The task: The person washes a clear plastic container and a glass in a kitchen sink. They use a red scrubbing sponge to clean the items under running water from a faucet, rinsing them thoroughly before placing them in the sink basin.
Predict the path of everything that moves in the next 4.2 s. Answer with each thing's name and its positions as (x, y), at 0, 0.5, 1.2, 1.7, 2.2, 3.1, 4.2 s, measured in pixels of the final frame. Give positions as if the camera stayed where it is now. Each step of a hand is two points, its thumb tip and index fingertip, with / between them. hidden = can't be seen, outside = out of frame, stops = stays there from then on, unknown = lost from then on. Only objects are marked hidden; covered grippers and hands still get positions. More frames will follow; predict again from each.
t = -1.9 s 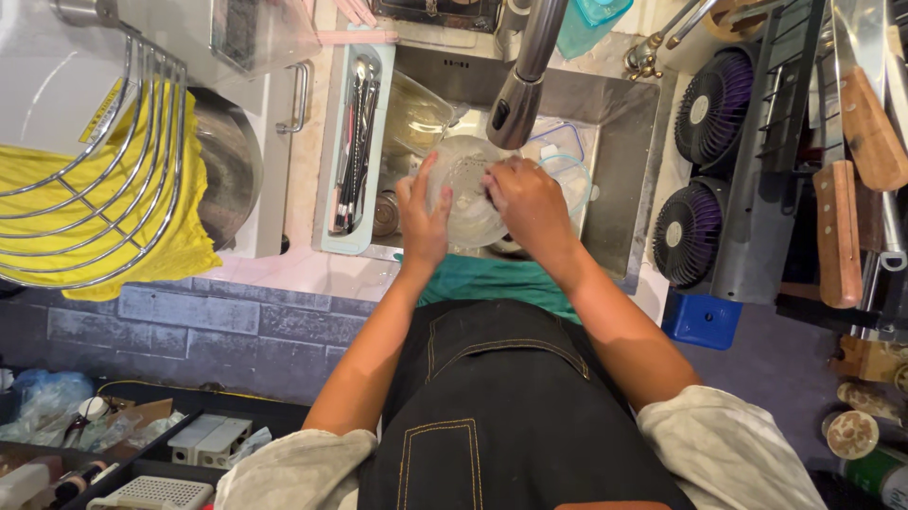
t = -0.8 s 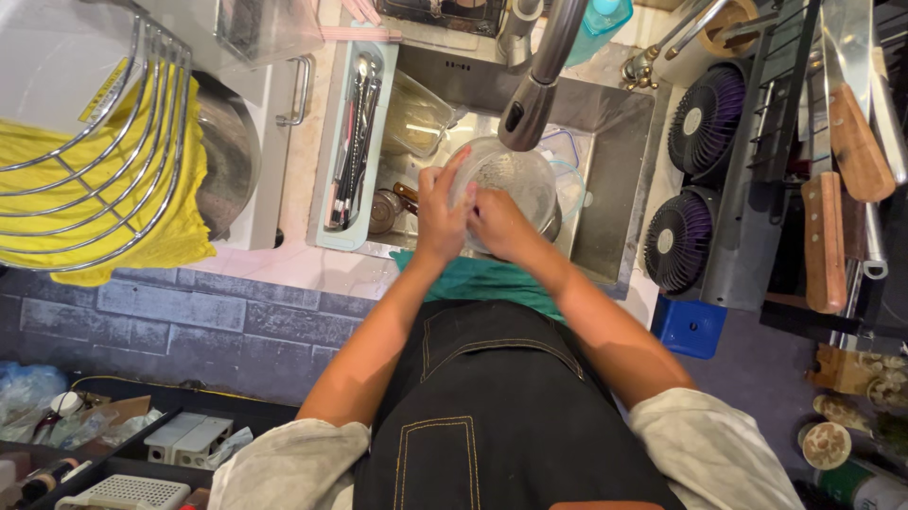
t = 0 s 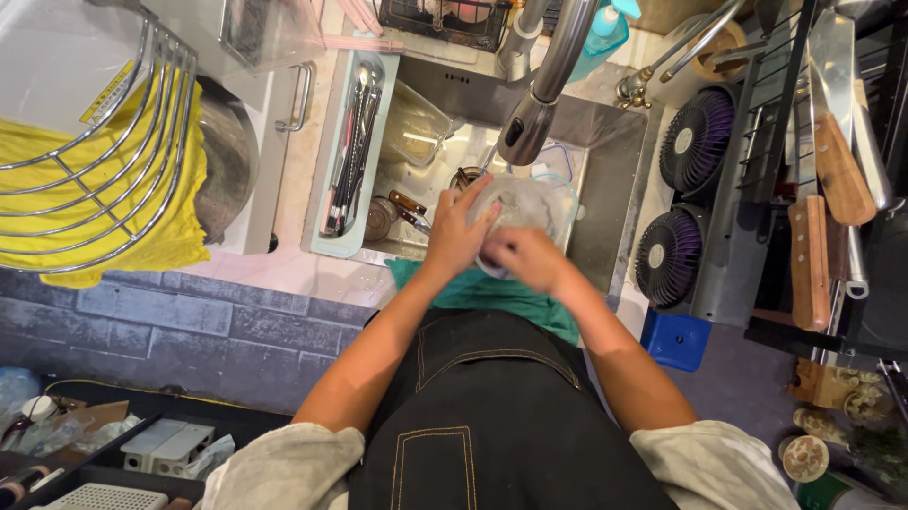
clear round plastic container: (525, 218) (516, 216) (506, 207) (499, 211) (499, 205) (511, 215) (495, 212)
soapy dark red scrubbing sponge: (492, 254) (519, 193) (479, 239) (513, 190) (476, 244) (550, 222) (471, 221)
left hand: (497, 210)/(487, 175) (501, 203)/(491, 169) (482, 194)/(475, 161) (479, 198)/(469, 169) (474, 193)/(467, 163) (494, 243)/(502, 187) (462, 206)/(443, 173)
right hand: (493, 251)/(491, 251) (526, 210)/(524, 206) (477, 220)/(476, 229) (516, 211)/(509, 195) (478, 228)/(475, 234) (539, 207)/(548, 176) (467, 250)/(469, 231)

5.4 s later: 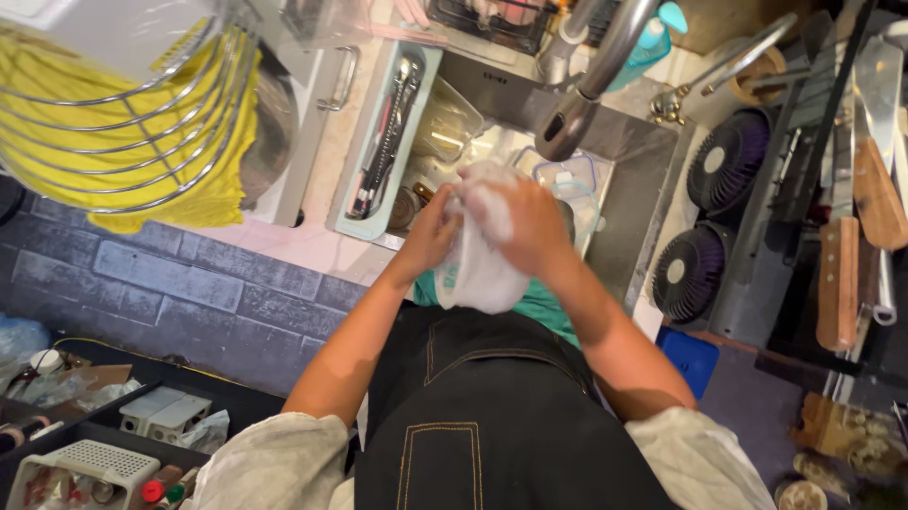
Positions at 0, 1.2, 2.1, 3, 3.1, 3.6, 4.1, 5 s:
clear round plastic container: (482, 244) (463, 219) (479, 276) (502, 210) (510, 224) (512, 215) (486, 219) (460, 181)
soapy dark red scrubbing sponge: (485, 207) (470, 256) (538, 226) (549, 244) (563, 230) (563, 234) (538, 194) (534, 233)
left hand: (461, 219)/(463, 192) (502, 212)/(507, 183) (480, 247)/(489, 213) (474, 234)/(474, 227) (462, 232)/(464, 223) (464, 230)/(467, 214) (452, 240)/(460, 233) (432, 214)/(441, 206)
right hand: (471, 201)/(463, 192) (469, 280)/(463, 232) (555, 212)/(493, 196) (513, 248)/(554, 217) (523, 242)/(561, 213) (528, 242)/(553, 217) (526, 187)/(514, 175) (539, 247)/(529, 240)

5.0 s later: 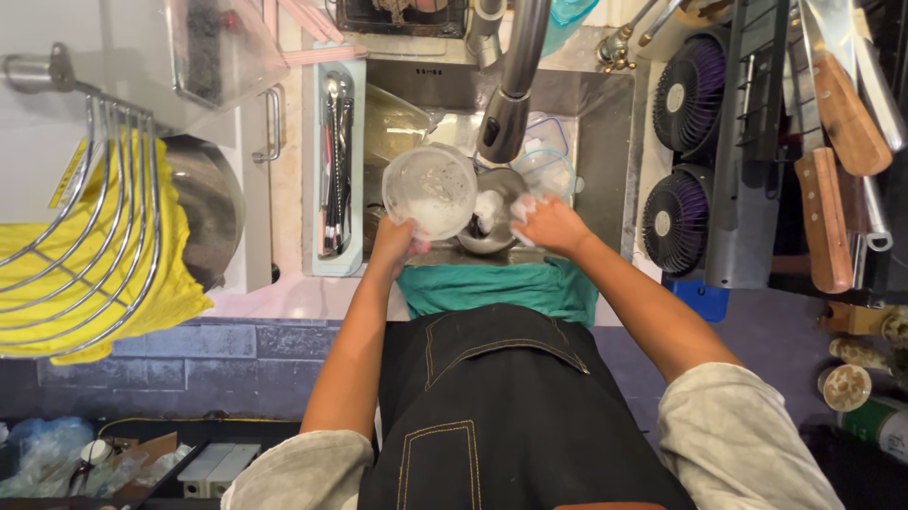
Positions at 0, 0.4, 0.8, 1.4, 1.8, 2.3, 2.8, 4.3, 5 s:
clear round plastic container: (428, 193) (405, 195) (436, 193) (530, 232) stops
stainless steel bowl: (492, 211) (481, 202) (540, 160) (545, 177) (496, 202) (513, 216) stops
soapy dark red scrubbing sponge: (522, 215) (490, 173) (574, 207) (586, 217) (496, 230) (485, 196) (492, 238) (531, 199) (558, 190)
left hand: (414, 223)/(421, 211) (404, 228)/(406, 215) (426, 226)/(433, 216) (483, 210)/(479, 197) (457, 230)/(440, 193) (460, 216)/(457, 186) (453, 220)/(449, 186) (447, 211)/(441, 178) (461, 240)/(487, 191)
right hand: (531, 229)/(519, 223) (479, 176)/(484, 184) (582, 166)/(578, 170) (574, 203)/(570, 204) (487, 230)/(485, 224) (489, 217)/(487, 196) (487, 229)/(489, 218) (514, 222)/(518, 205) (541, 189)/(561, 151)

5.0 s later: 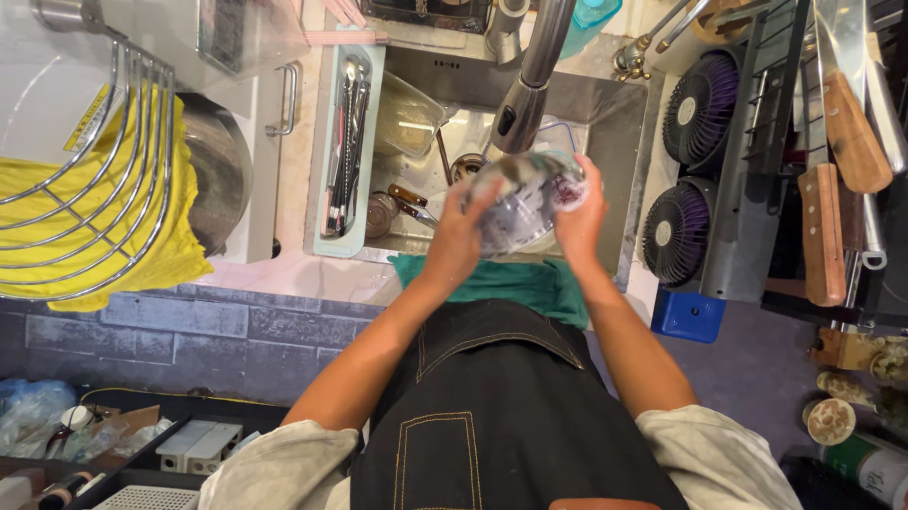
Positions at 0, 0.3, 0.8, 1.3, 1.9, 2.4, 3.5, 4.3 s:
stainless steel bowl: (516, 204) (521, 207) (535, 197) (535, 213) (522, 219) (502, 221) (504, 205) (516, 169)
soapy dark red scrubbing sponge: (567, 190) (570, 197) (585, 190) (524, 201) (488, 236) (515, 220) (473, 193) (537, 191)
left hand: (468, 228)/(499, 181) (491, 216)/(518, 172) (481, 230)/(500, 172) (487, 239)/(480, 185) (474, 241)/(473, 183) (461, 238)/(467, 164) (451, 235)/(452, 166) (476, 210)/(455, 152)
right hand: (551, 187)/(574, 151) (561, 191)/(559, 168) (570, 191)/(578, 167) (506, 205)/(530, 181) (507, 238)/(506, 211) (520, 253)/(515, 241) (471, 194)/(477, 180) (537, 194)/(550, 160)

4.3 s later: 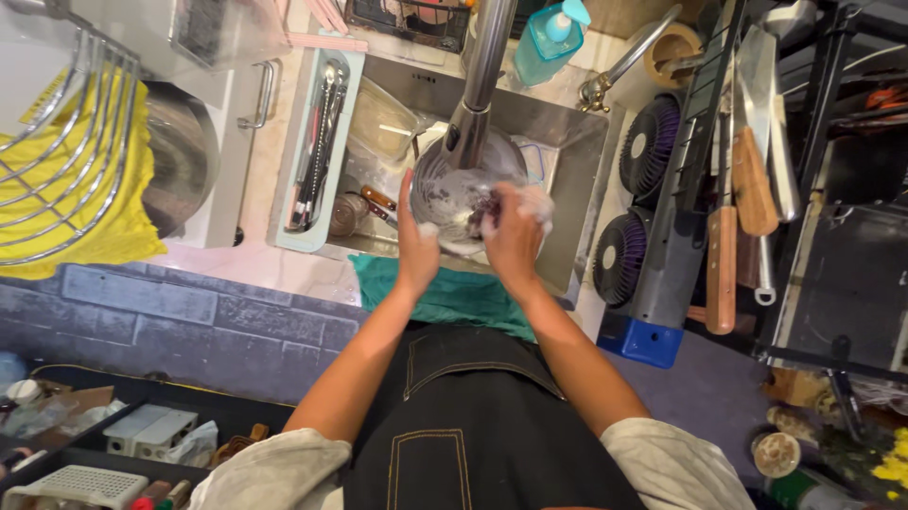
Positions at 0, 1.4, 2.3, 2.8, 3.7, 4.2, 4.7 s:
stainless steel bowl: (468, 191) (436, 200) (436, 213) (448, 211) (446, 224) (434, 208) (437, 197)
soapy dark red scrubbing sponge: (490, 213) (453, 208) (459, 212) (484, 214) (474, 219) (461, 195) (419, 223)
left hand: (429, 228)/(409, 172) (398, 235)/(396, 170) (401, 210)/(431, 171) (409, 223)/(398, 174) (400, 235)/(412, 177) (401, 218)/(394, 171) (392, 211)/(398, 147)
right hand: (490, 215)/(503, 184) (439, 219)/(498, 177) (470, 201)/(466, 169) (479, 214)/(490, 197) (464, 221)/(479, 194) (454, 205)/(460, 189) (421, 224)/(425, 203)

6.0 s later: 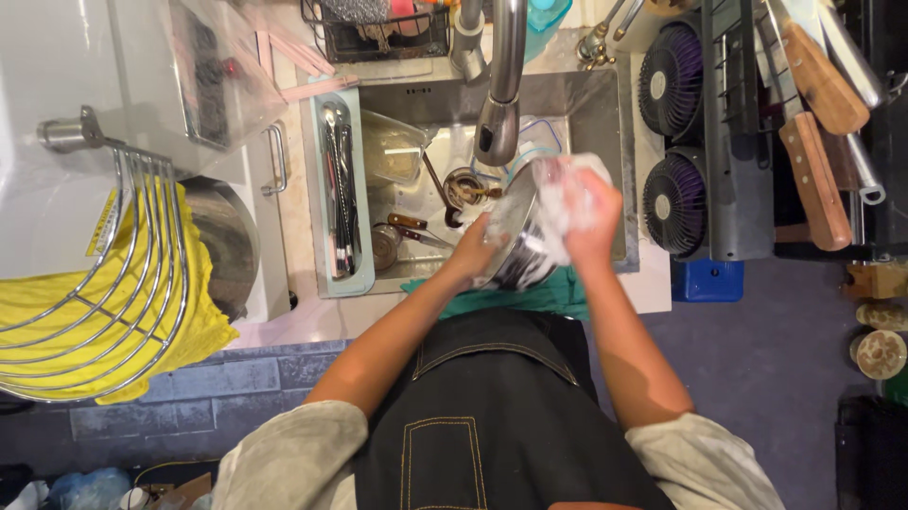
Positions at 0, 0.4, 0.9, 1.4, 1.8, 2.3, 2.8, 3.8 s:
stainless steel bowl: (525, 227) (536, 246) (535, 218) (544, 221) (534, 222) (531, 255) (499, 197) (475, 200)
soapy dark red scrubbing sponge: (565, 201) (593, 180) (572, 206) (613, 218) (527, 229) (543, 222) (556, 216) (533, 211)
left hand: (505, 238)/(499, 219) (525, 247)/(534, 231) (522, 241)/(523, 225) (547, 242)/(545, 227) (523, 248)/(518, 229) (531, 264)/(534, 253) (459, 230)/(448, 198) (428, 211)/(425, 186)
right hand: (557, 188)/(552, 185) (585, 168)/(579, 162) (555, 202)/(567, 185) (601, 199)/(613, 180) (515, 229)/(517, 204) (560, 211)/(547, 203) (538, 214)/(568, 177) (518, 210)/(527, 186)

